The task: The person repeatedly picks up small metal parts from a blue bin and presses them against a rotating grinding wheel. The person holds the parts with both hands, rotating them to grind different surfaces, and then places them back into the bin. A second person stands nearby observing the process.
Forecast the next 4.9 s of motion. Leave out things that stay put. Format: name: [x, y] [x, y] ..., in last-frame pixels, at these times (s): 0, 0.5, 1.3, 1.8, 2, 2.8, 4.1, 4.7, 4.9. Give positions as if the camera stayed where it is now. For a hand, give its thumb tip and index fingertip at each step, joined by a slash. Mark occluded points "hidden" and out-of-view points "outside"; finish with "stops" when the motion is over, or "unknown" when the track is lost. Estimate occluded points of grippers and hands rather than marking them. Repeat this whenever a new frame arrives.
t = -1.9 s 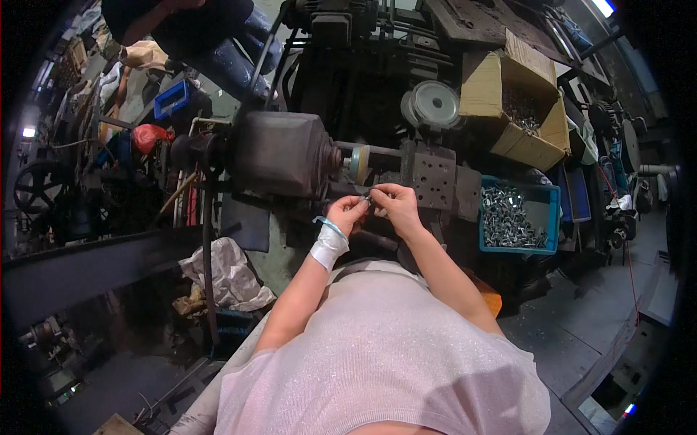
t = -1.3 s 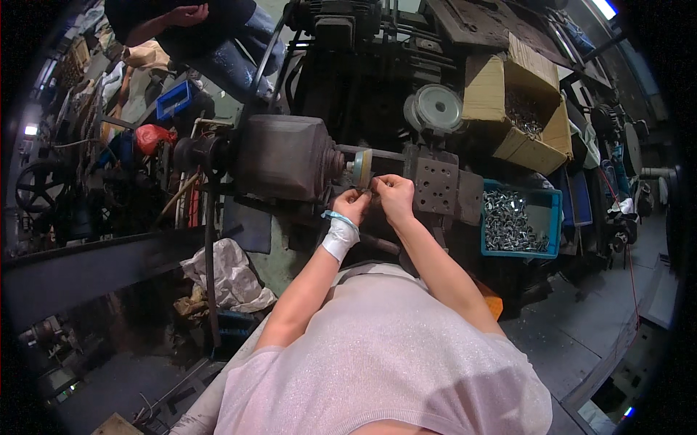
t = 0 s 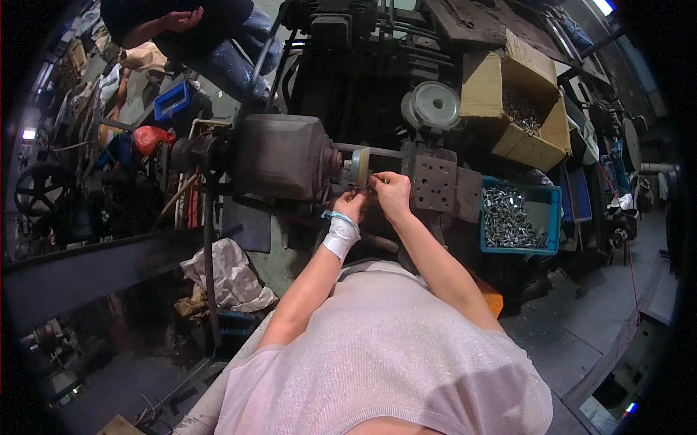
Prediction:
small shiny metal parts: [365, 187] [356, 225] [358, 227] [366, 209] [368, 204] [363, 189] [366, 191] [365, 193] [368, 202]
left hand: [364, 191]/[363, 196] [350, 205]/[368, 199] [357, 210]/[369, 202] [367, 214]/[369, 210] [368, 207]/[371, 208] [364, 190]/[365, 195] [367, 196]/[368, 200] [365, 195]/[367, 198] [368, 204]/[370, 201]
right hand: [372, 178]/[372, 178] [398, 195]/[395, 197] [372, 218]/[374, 214] [376, 210]/[376, 203] [376, 199]/[376, 198] [372, 179]/[371, 180] [376, 185]/[376, 184] [376, 186]/[374, 184] [381, 197]/[379, 193]

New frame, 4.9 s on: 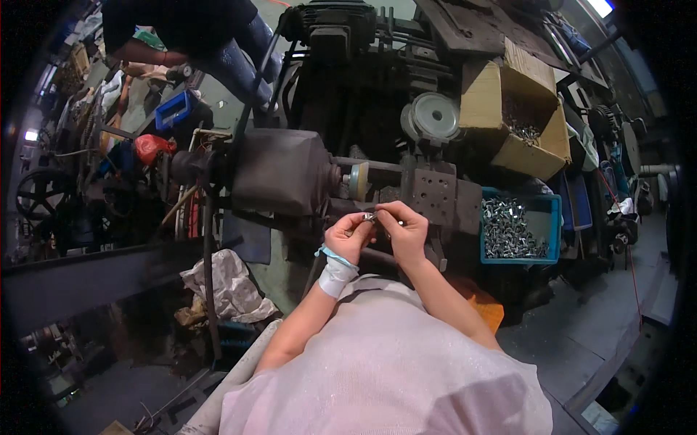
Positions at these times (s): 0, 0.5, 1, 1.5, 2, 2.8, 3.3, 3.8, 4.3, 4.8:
small shiny metal parts: [368, 216] [371, 221] [349, 240] [360, 242] [372, 233] [396, 246] [403, 245] [403, 247] [410, 240] [379, 224]
left hand: [368, 219]/[370, 216] [368, 225]/[371, 221] [337, 220]/[357, 218] [346, 223]/[364, 225] [370, 239]/[374, 237] unknown
right hand: [381, 212]/[379, 208] [386, 219]/[385, 215] [373, 241]/[374, 238] [363, 234]/[362, 232] [380, 224]/[379, 225] [399, 234]/[396, 236] [408, 236]/[404, 238] [410, 238]/[405, 240] [417, 228]/[412, 230] [389, 217]/[387, 215]

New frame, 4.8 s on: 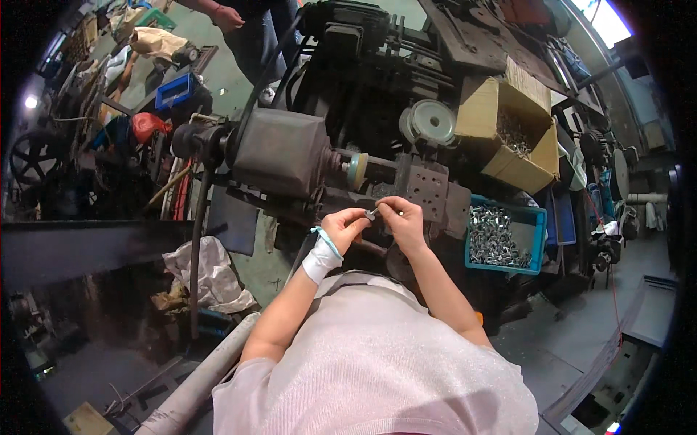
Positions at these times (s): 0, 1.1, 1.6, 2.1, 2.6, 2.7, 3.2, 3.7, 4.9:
small shiny metal parts: [371, 214] [360, 195] [362, 203] [359, 196] [362, 198] [385, 211] [354, 222] [360, 204] [361, 206]
left hand: [367, 221]/[367, 213] [359, 194]/[361, 200] [352, 199]/[357, 209] [358, 196]/[358, 200] [355, 199]/[358, 200] [346, 204]/[353, 201] [346, 211]/[350, 203] [358, 209]/[359, 209] [352, 202]/[358, 211]
right hand: [382, 208]/[379, 206] [368, 185]/[367, 187] [372, 198]/[370, 196] [367, 190]/[367, 190] [373, 191]/[370, 190] [384, 193]/[381, 193] [361, 217]/[359, 218] [367, 200]/[366, 202] [370, 197]/[366, 198]

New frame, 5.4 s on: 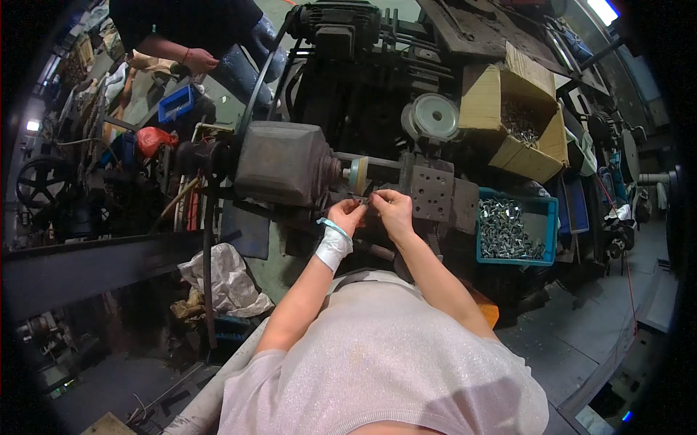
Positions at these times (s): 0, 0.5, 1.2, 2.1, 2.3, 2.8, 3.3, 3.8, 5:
small shiny metal parts: [365, 200] [363, 196] [489, 152] hidden hidden hidden hidden hidden hidden
small shiny metal parts: hidden hidden hidden hidden hidden hidden hidden [502, 216] [471, 227]
left hand: [364, 205]/[364, 205] [362, 198]/[365, 200] [357, 222]/[361, 223] [349, 227]/[353, 228] [353, 231]/[356, 232] [354, 232]/[356, 231] [353, 232]/[357, 232] [351, 230]/[354, 230] [386, 214]/[396, 217]
right hand: [372, 196]/[371, 196] [370, 189]/[369, 188] [499, 150]/[496, 152] [484, 219]/[496, 204] [489, 219]/[499, 203] [493, 220]/[502, 208] [490, 222]/[498, 210] [505, 210]/[504, 213] [487, 204]/[477, 210]

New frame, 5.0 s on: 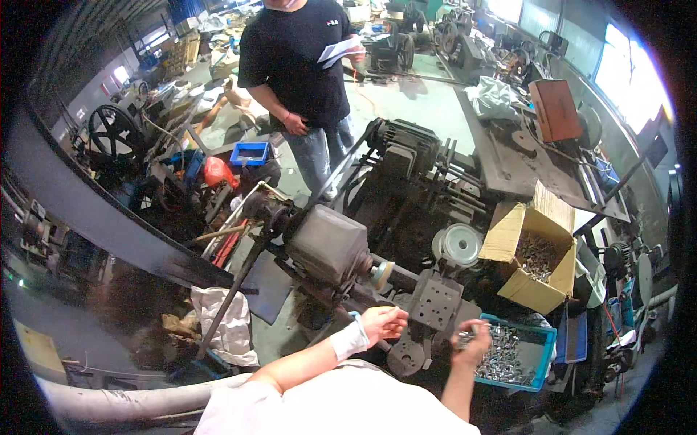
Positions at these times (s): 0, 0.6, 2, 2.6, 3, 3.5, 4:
small shiny metal parts: [464, 338] [378, 317] [389, 323] [387, 316] [375, 313] [382, 299] [381, 295]
left hand: [397, 310]/[404, 316] [384, 304]/[397, 313] [394, 327]/[396, 332] [390, 321]/[387, 324] [379, 317]/[379, 316] [386, 300]/[384, 304] [383, 297]/[382, 298]
right hand: [482, 321]/[473, 324] [370, 314]/[374, 308] [403, 316]/[399, 309] [397, 313]/[397, 312] [388, 309]/[386, 310] [394, 292]/[392, 295] [394, 287]/[395, 289]

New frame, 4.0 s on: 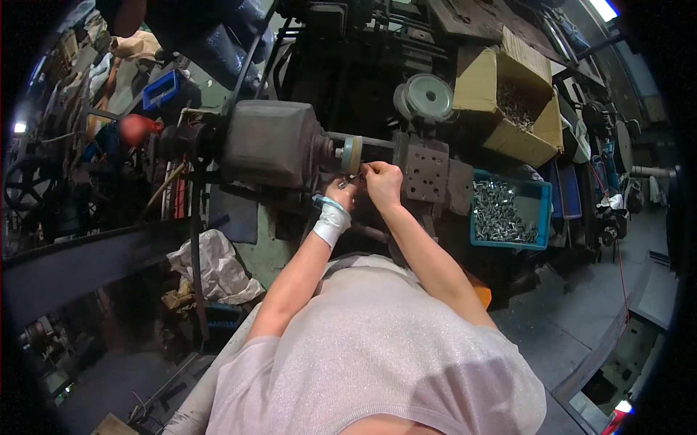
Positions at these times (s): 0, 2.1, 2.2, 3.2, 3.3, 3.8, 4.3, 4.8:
small shiny metal parts: [353, 178] [355, 196] [355, 196] [357, 177] [357, 176] [362, 185] [355, 179] [356, 178]
left hand: [357, 180]/[355, 182] [364, 202]/[362, 196] [364, 201]/[362, 197] [362, 178]/[363, 179] [361, 178]/[360, 178] [357, 186]/[363, 196] [360, 180]/[360, 188] [358, 181]/[361, 187]
right hand: [365, 165]/[366, 166] [364, 191]/[361, 190] [365, 190]/[362, 188] [363, 167]/[363, 167] [363, 166]/[363, 165] [369, 177]/[365, 173] [364, 169]/[363, 169] [365, 169]/[364, 168]

